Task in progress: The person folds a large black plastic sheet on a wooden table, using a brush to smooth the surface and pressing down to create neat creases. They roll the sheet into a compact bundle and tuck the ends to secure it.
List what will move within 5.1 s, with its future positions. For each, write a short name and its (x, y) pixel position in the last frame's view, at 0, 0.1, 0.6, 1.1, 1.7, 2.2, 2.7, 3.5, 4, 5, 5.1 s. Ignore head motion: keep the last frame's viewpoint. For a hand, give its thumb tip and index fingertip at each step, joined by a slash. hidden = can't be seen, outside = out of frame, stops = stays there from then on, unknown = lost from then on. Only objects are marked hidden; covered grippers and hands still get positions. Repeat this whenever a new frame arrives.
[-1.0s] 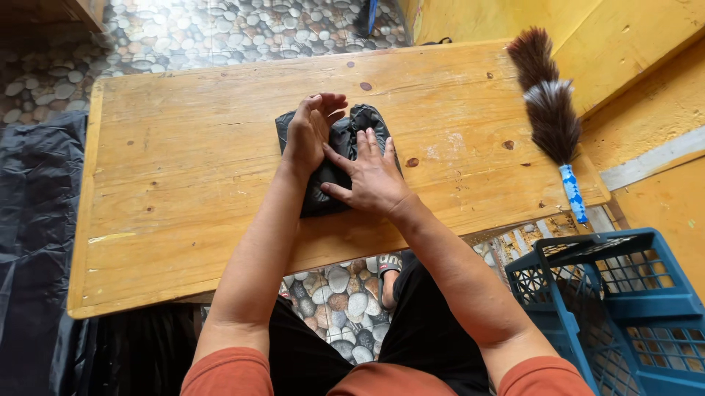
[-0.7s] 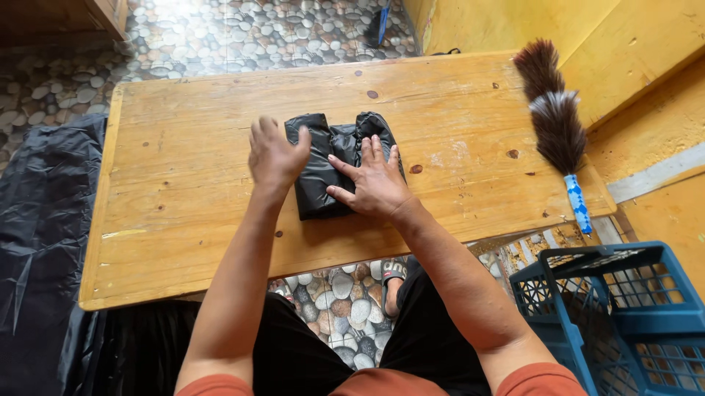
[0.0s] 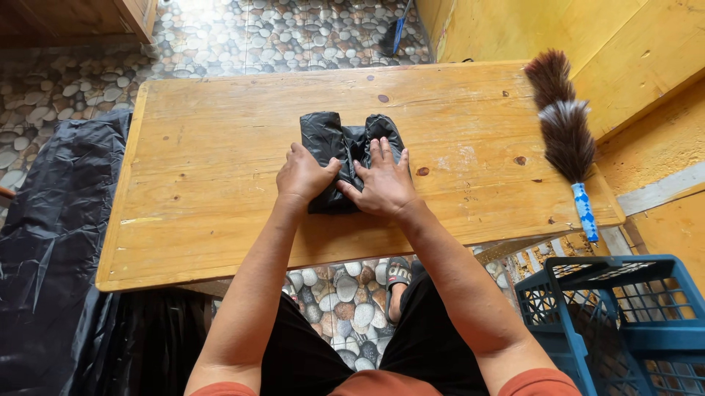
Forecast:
folded black plastic sheet: (352, 164) (354, 164) (359, 162) (361, 161) (339, 159) (362, 156) (373, 156) (374, 158) stops
left hand: (337, 158)/(303, 155) (344, 157)/(306, 155) (358, 164)/(313, 143) (356, 163)/(313, 143) (338, 152)/(319, 150) (328, 137)/(308, 149) (351, 153)/(341, 132) (368, 135)/(362, 115) (363, 141)/(352, 143) (343, 137)/(320, 147) (342, 137)/(321, 148)
right hand: (339, 185)/(355, 167) (340, 186)/(356, 167) (382, 164)/(373, 154) (365, 166)/(392, 151) (338, 162)/(343, 130) (359, 190)/(339, 151) (372, 189)/(377, 133) (370, 184)/(389, 141) (373, 120)/(399, 117) (406, 129)/(411, 140) (404, 129)/(408, 144)

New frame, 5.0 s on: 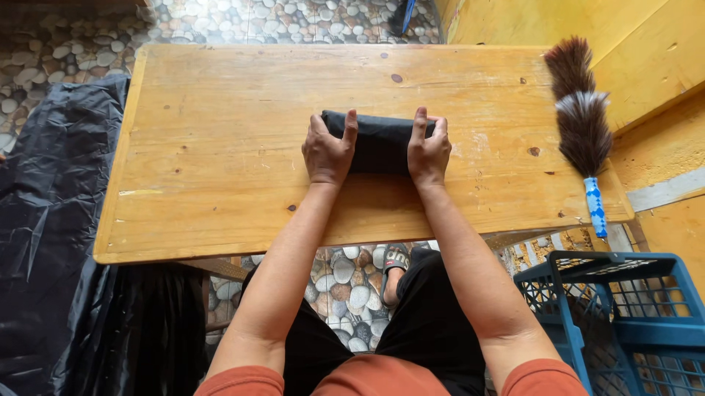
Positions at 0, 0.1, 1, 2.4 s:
folded black plastic sheet: (381, 143) (381, 144) (370, 138) (370, 133)
left hand: (354, 115)/(328, 125) (353, 115)/(329, 126) (357, 108)/(327, 121) (363, 127)/(353, 102)
right hand: (421, 109)/(423, 122) (418, 110)/(420, 127) (366, 111)/(375, 106) (364, 122)/(370, 101)

